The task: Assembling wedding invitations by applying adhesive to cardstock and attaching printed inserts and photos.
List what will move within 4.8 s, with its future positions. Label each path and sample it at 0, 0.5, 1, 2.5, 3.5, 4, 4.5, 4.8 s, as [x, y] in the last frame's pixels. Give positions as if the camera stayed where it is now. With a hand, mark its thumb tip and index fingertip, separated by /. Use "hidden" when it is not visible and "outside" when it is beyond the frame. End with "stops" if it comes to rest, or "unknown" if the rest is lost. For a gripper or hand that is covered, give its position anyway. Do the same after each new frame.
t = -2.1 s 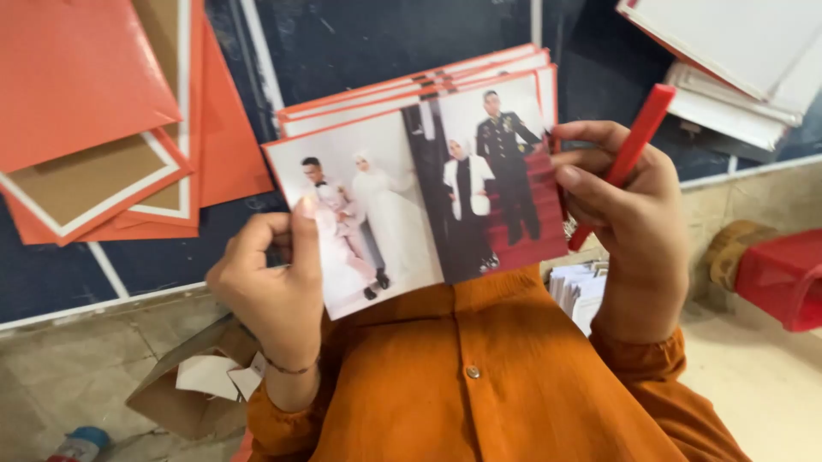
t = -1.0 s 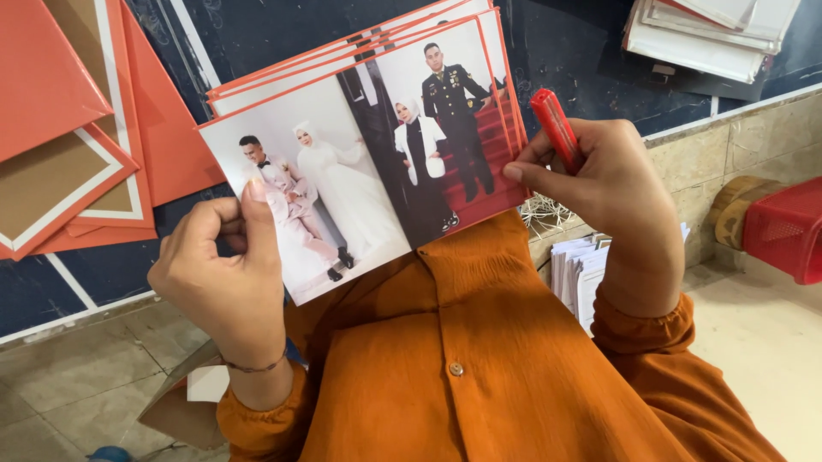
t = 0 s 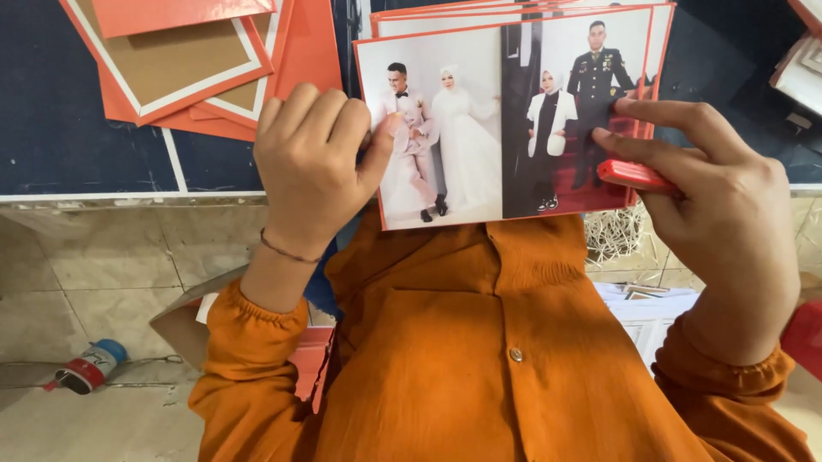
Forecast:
red stick-shaped hand tool: [640, 177] [634, 200] [567, 116] [561, 115] [639, 178] [580, 150] [520, 122] [545, 107]
gatefold photo invitation insert: [503, 118] [497, 113] [501, 110] [501, 112] [496, 119] [501, 125] [510, 117] [528, 120]
left hand: [393, 114]/[351, 140] [384, 110]/[348, 151] [388, 101]/[354, 146] [370, 98]/[354, 151] [380, 91]/[352, 145] [400, 181]/[365, 136] [416, 223]/[376, 167] [420, 229]/[367, 162]
right hand: [651, 159]/[602, 143] [640, 188]/[592, 171] [597, 111]/[541, 92] [587, 113]/[544, 92] [631, 174]/[589, 146] [515, 173]/[466, 165] [392, 124]/[333, 118] [394, 83]/[352, 64]

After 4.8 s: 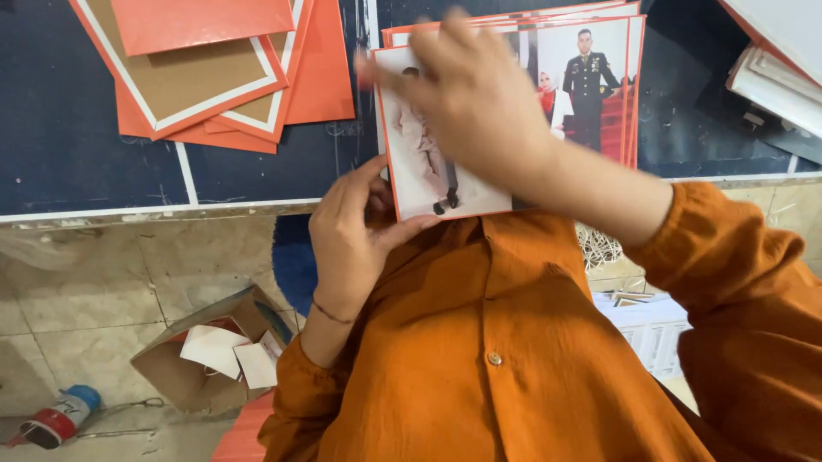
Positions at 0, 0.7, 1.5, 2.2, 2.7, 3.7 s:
red stick-shaped hand tool: [545, 100] [533, 222] [702, 151] [443, 199] [396, 112] [601, 108]
gatefold photo invitation insert: [529, 113] [495, 119] [547, 94] [495, 100] [494, 96] [496, 112]
left hand: [432, 221]/[380, 160] [521, 218]/[519, 144] [536, 188]/[525, 166] [414, 200]/[383, 168] [406, 200]/[370, 160] [511, 231]/[481, 114]
right hand: [406, 86]/[369, 67] [499, 220]/[555, 146] [681, 207]/[720, 194] [480, 231]/[456, 196] [420, 159]/[402, 110] [588, 125]/[566, 100]

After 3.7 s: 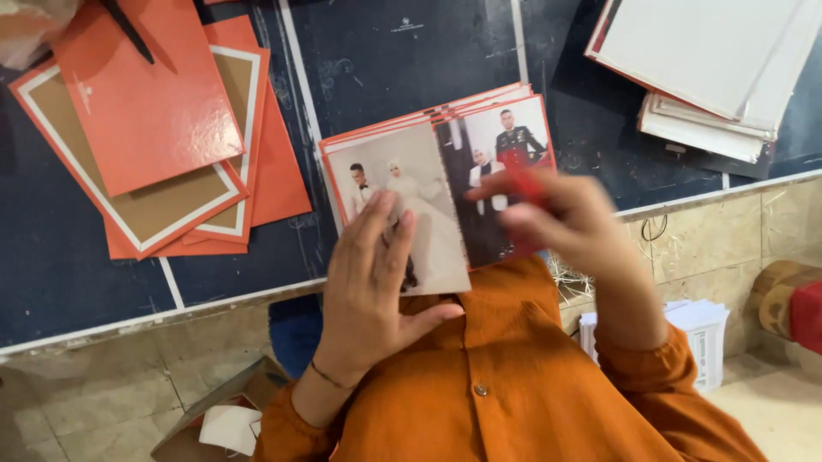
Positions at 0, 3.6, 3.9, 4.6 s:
red stick-shaped hand tool: [527, 187] [570, 15] [659, 65] [713, 35]
gatefold photo invitation insert: [694, 51] [694, 51] [730, 19] hidden
right hand: [517, 205]/[497, 182] [524, 32]/[534, 5] [613, 61]/[613, 62] [733, 21]/outside

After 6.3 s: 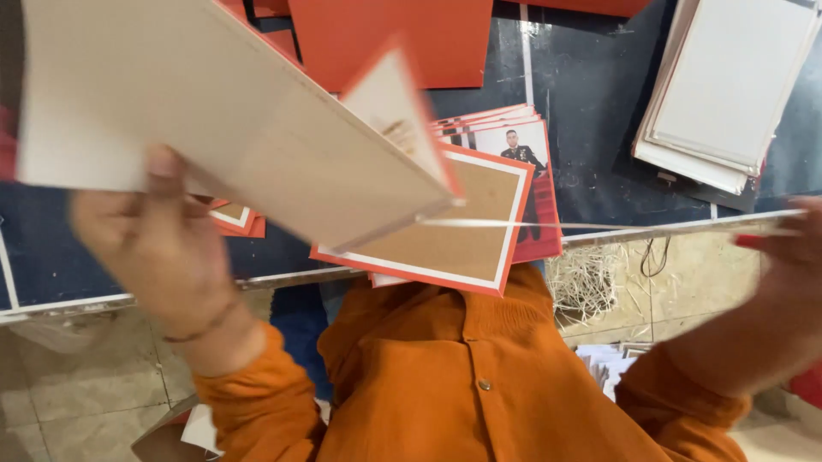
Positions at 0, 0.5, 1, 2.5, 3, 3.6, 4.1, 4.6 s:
red stick-shaped hand tool: [760, 243] [744, 276] [733, 297] hidden [671, 192] [561, 222] [559, 215] [558, 215]
orange-bordered brown backing board: [437, 221] [437, 221] [437, 221] [447, 206] [432, 162] [432, 162] hidden hidden
gatefold photo invitation insert: [238, 122] [230, 211] [112, 208] hidden [491, 184] [449, 178] stops
left hand: [179, 149]/[140, 104] [181, 127]/[219, 114] [99, 188]/[126, 172] [468, 233]/[474, 191] [383, 220]/[386, 225] [355, 217]/[340, 245] [356, 221]/[340, 249] [357, 214]/[342, 245]

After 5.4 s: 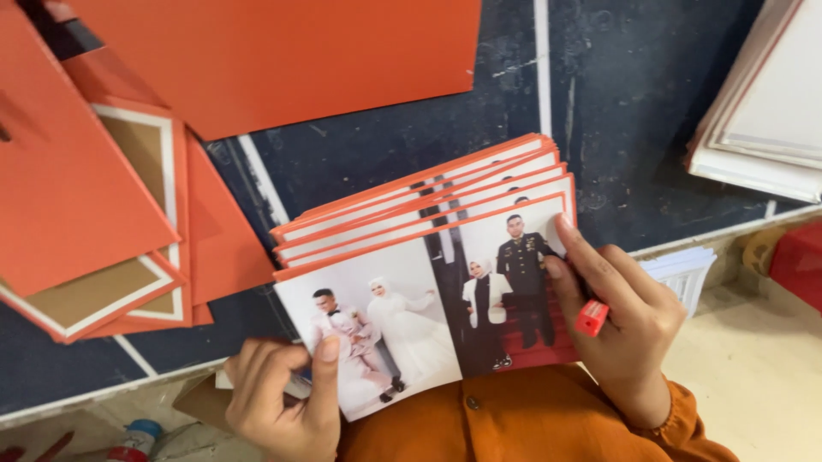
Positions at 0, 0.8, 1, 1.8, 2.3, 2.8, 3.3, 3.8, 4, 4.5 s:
red stick-shaped hand tool: [592, 317] [604, 298] [596, 297] [655, 283] [663, 312] [630, 308] [616, 294] [575, 289] [583, 347] [509, 337]
left hand: [328, 336]/[318, 370] [322, 336]/[312, 373] [325, 335]/[312, 370] [332, 320]/[318, 366] [324, 311]/[312, 349] [329, 313]/[313, 352] [328, 338]/[294, 362] [340, 351]/[304, 361] [342, 351]/[320, 345] [410, 420]/[375, 348]
right hand: [556, 256]/[567, 225] [558, 244]/[568, 220] [557, 245]/[566, 220] [572, 277]/[597, 214] [573, 323]/[574, 302] [561, 315]/[585, 330] [560, 320]/[628, 319] [564, 318]/[603, 290] [568, 327]/[537, 315] [521, 317]/[474, 315]

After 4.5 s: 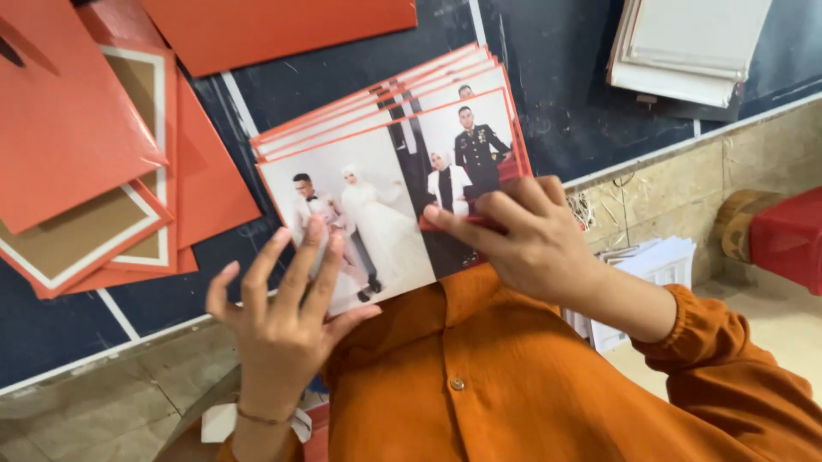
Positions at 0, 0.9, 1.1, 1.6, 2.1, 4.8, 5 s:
red stick-shaped hand tool: [469, 222] [448, 249] [440, 231] [416, 180] [734, 136] [560, 185] [707, 59]
gatefold photo invitation insert: [408, 203] [420, 173] [416, 188] [389, 200] [397, 203] [422, 180] [422, 180]
orange-bordered brown backing board: [283, 26] [283, 26] [283, 26] [283, 26] [283, 26] hidden outside
left hand: [381, 304]/[343, 234] [278, 330]/[270, 303] [359, 197]/[324, 137] [133, 163]/[223, 162] [134, 218]/[222, 211] unknown
right hand: [478, 205]/[433, 199] [339, 302]/[317, 288] [386, 356]/[344, 354] [427, 201]/[440, 153] [680, 236]/[669, 248] [542, 187]/[532, 185] [674, 63]/[676, 59]

